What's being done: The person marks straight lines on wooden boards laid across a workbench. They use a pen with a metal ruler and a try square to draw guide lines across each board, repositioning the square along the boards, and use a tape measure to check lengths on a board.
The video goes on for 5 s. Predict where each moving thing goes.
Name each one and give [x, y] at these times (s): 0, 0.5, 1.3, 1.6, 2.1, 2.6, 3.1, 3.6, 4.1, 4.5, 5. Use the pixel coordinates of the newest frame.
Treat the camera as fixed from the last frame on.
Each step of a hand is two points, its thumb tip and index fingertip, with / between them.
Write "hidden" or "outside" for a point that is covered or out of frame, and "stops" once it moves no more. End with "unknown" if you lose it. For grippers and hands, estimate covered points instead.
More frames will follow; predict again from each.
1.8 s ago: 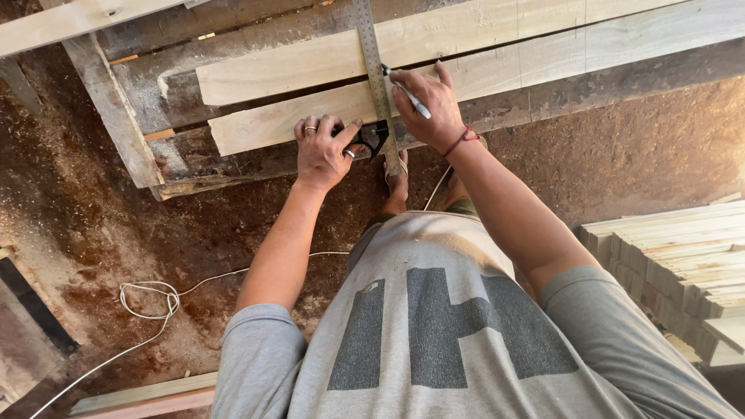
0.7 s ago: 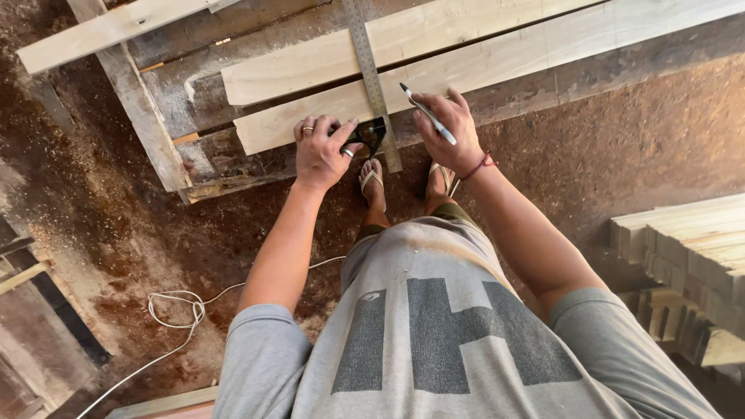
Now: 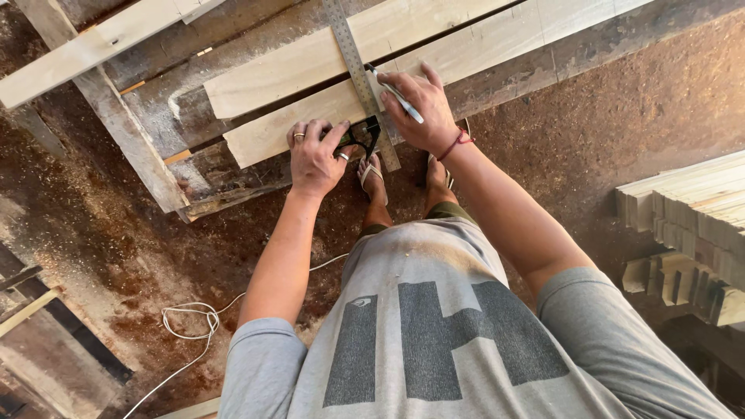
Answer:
metal combination square: [365, 93] [364, 90] [364, 91] [364, 92] [359, 94] [308, 109] [310, 110] [310, 107] [310, 108] [309, 109] [294, 112]
white pen: [397, 97] [389, 90] [398, 96] [397, 100] [416, 106] [362, 130] [344, 119] [333, 107] [340, 114] [342, 118] [356, 125]
left hand: [351, 149]/[347, 125] [352, 149]/[347, 124] [353, 148]/[348, 122] [353, 149]/[349, 124] [349, 149]/[339, 126] [303, 168]/[294, 144] [307, 167]/[298, 145] [306, 168]/[297, 144] [306, 166]/[297, 143] [305, 166]/[297, 144] [294, 172]/[282, 150]
right hand: [386, 96]/[381, 78] [380, 91]/[374, 75] [388, 92]/[383, 84] [388, 98]/[384, 90] [403, 101]/[399, 97] [351, 132]/[345, 118] [335, 120]/[329, 106] [322, 108]/[316, 94] [328, 111]/[325, 105] [329, 115]/[327, 110] [346, 125]/[340, 113]

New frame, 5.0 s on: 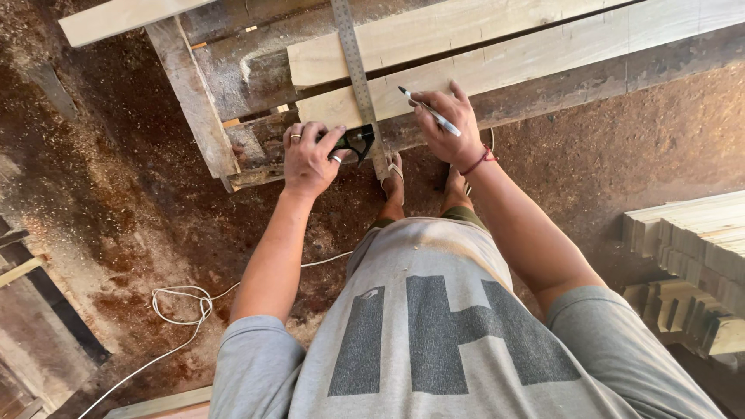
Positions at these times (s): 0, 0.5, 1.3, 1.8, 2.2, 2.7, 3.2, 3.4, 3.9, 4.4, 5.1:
white pen: [430, 112] [416, 115] [411, 115] [394, 88] [374, 56] [392, 101] [406, 142] [390, 71] [405, 118] [381, 93] [392, 92]
right hand: [420, 110]/[415, 98] [406, 113]/[401, 100] [400, 114]/[395, 100] [384, 86]/[378, 71] [364, 56]/[359, 39] [380, 95]/[378, 91] [391, 137]/[391, 138] [373, 81]/[390, 106] [387, 114]/[388, 117] [370, 86]/[367, 79] [371, 84]/[368, 80]

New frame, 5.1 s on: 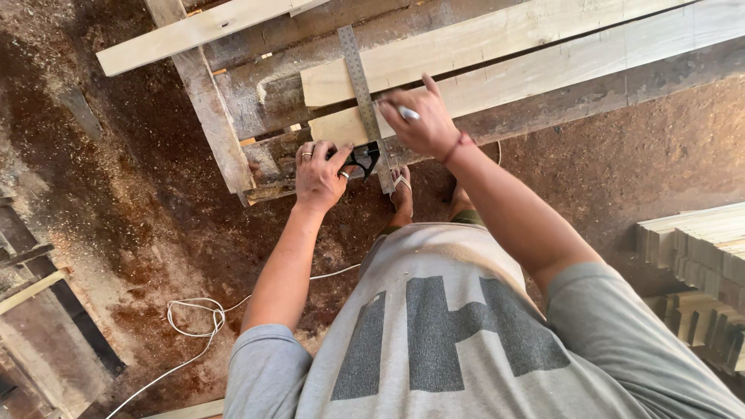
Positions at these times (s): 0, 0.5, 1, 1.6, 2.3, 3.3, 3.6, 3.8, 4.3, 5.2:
metal combination square: [367, 114] [331, 152] [611, 128] outside outside outside stops
white pen: [402, 111] [559, 207] [689, 291] outside outside outside outside outside outside outside
left hand: [355, 169]/[350, 146] [341, 194]/[328, 178] [585, 177]/[591, 154] outside outside outside/[735, 255] outside outside outside outside
right hand: [382, 104]/[379, 100] [549, 201]/[549, 188] [686, 276]/[685, 270] outside outside outside outside outside outside outside

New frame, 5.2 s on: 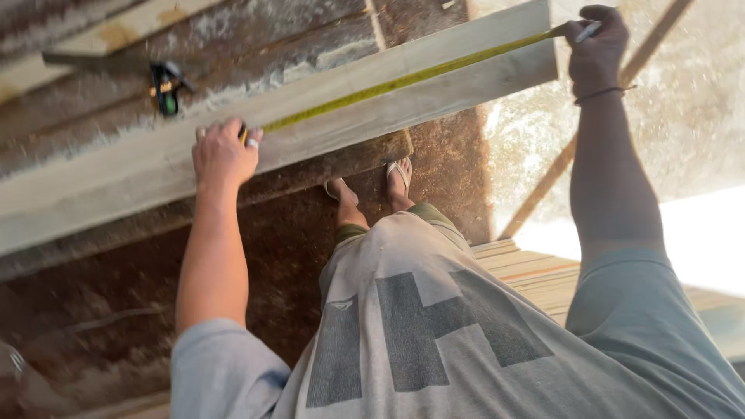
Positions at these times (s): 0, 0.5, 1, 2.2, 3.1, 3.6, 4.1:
white pen: [589, 30] [571, 23] [566, 21] [570, 43] [222, 170] [157, 189] hidden
black and yellow tape measure: [241, 135] [236, 127] [238, 125] [258, 175] [160, 354] [105, 309] outside
left hand: [262, 126]/[243, 128] [260, 121]/[237, 121] [261, 113]/[231, 111] [273, 160]/[255, 155] [181, 331]/[179, 331] [122, 291]/[121, 291] [33, 256]/[27, 249]
right hand: [558, 7]/outside [530, 7]/outside [528, 5]/outside [561, 6]/[562, 5] [203, 175]/[201, 156] [143, 193]/[144, 191] [280, 126]/[292, 121]

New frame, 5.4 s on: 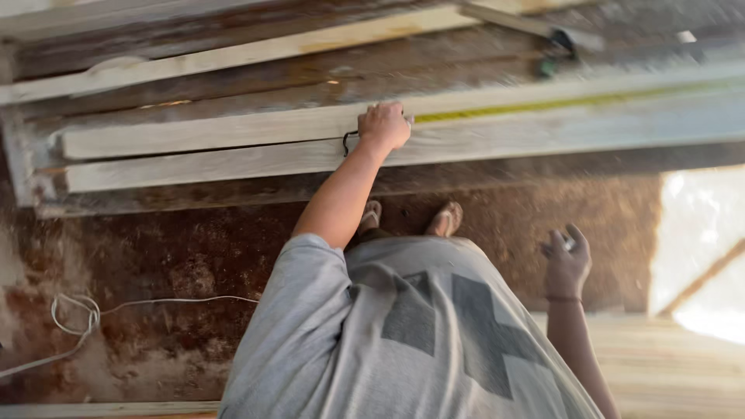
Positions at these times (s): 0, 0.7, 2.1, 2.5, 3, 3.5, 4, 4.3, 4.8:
white pen: [566, 242] [462, 237] [630, 343] [690, 316] outside outside outside outside outside
black and yellow tape measure: [398, 118] [237, 140] [561, 161] [555, 178] [550, 117] [619, 62] [736, 157] [684, 158] [612, 33]
left hand: [416, 115]/[401, 110] [241, 134]/[230, 134] [615, 171]/[597, 166] [615, 177]/[601, 173] [626, 94]/[585, 83] [702, 52]/[658, 49] outside [737, 154]/[724, 141] [676, 25]/[634, 11]
right hand: [555, 225]/[568, 217] [443, 227]/[459, 214] [627, 325]/[637, 320] [684, 298]/[692, 291] outside outside outside outside outside

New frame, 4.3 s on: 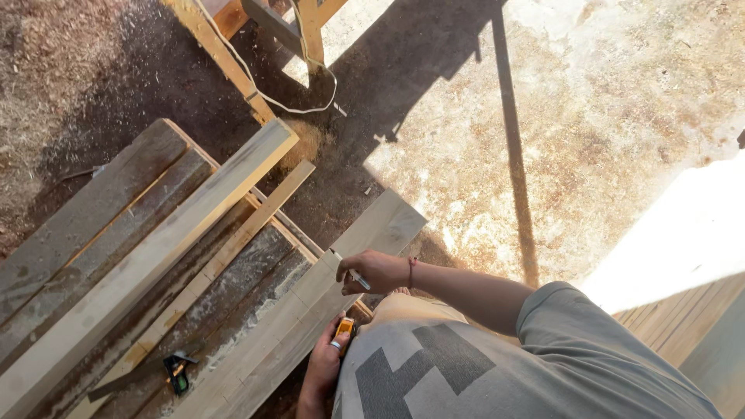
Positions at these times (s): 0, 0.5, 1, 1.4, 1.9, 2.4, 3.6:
white pen: [353, 272] [403, 227] [403, 185] hidden hidden hidden hidden
black and yellow tape measure: [342, 333] [241, 287] [233, 283] stops
long pale wooden board: [279, 317] [279, 317] [303, 291] [267, 316] [159, 374] outside outside
left hand: [344, 333]/[345, 315] [255, 276]/[230, 281] [267, 293]/[236, 290] [291, 314]/[260, 308] [293, 309]/[253, 298] [271, 306]/[252, 309] [247, 345]/[243, 326]
right hand: [346, 293]/[344, 281] [392, 245]/[393, 234] [385, 201]/[392, 179] [366, 187]/[380, 188] [358, 192]/[373, 201] [345, 208]/[361, 209] [347, 197]/[360, 196]

